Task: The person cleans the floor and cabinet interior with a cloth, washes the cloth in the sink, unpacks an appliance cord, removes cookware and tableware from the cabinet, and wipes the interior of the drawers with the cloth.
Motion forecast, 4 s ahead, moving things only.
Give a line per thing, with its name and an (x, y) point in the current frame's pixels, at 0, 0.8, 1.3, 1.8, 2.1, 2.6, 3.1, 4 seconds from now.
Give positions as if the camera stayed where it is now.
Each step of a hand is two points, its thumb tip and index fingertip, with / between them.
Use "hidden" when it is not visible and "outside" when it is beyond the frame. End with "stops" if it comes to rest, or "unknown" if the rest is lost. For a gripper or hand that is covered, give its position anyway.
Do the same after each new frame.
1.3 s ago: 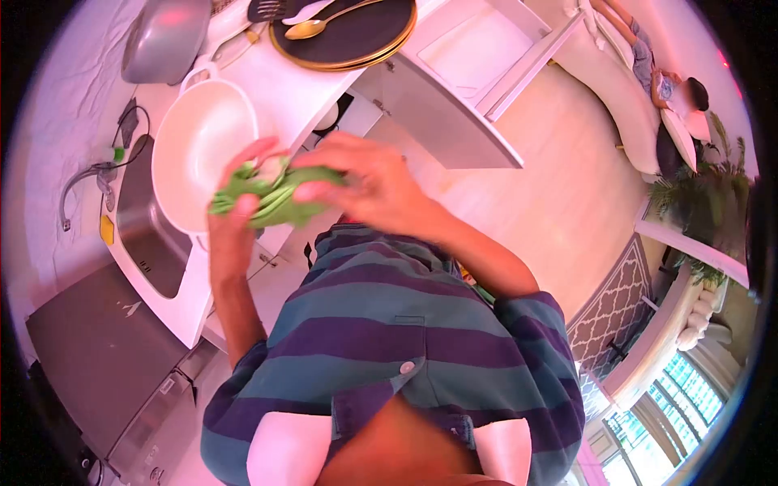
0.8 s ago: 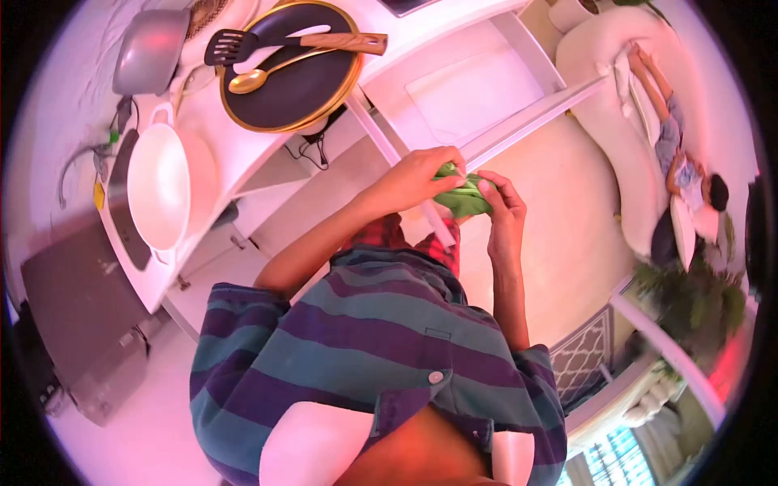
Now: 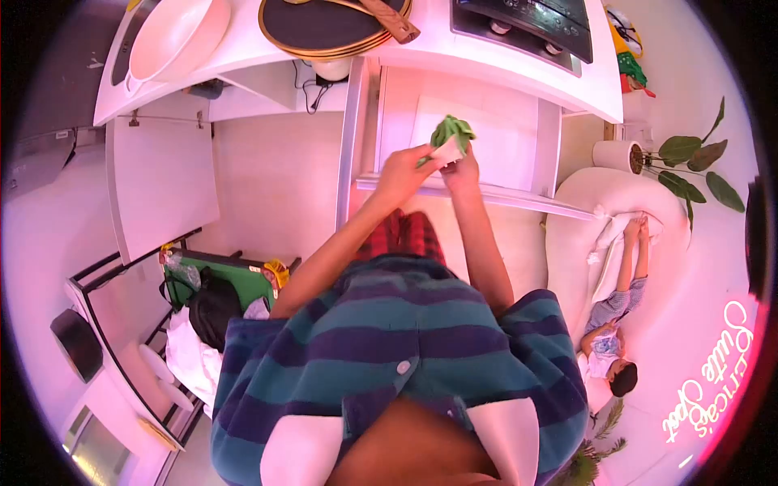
green cleaning cloth: (451, 137) (565, 90) (512, 111) (561, 118) (449, 100) (535, 130) (523, 115) (573, 137)
left hand: (442, 166)/(433, 166) (431, 79)/(451, 68) (417, 104)/(453, 90) (415, 111)/(450, 93) (414, 112)/(448, 93) (418, 113)/(449, 94) (416, 105)/(442, 87) (459, 102)/(445, 92)
right hand: (464, 138)/(457, 130) (570, 112)/(551, 92) (500, 124)/(485, 109) (546, 120)/(530, 109) (449, 104)/(416, 92) (532, 123)/(519, 90) (519, 116)/(513, 86) (573, 132)/(568, 124)

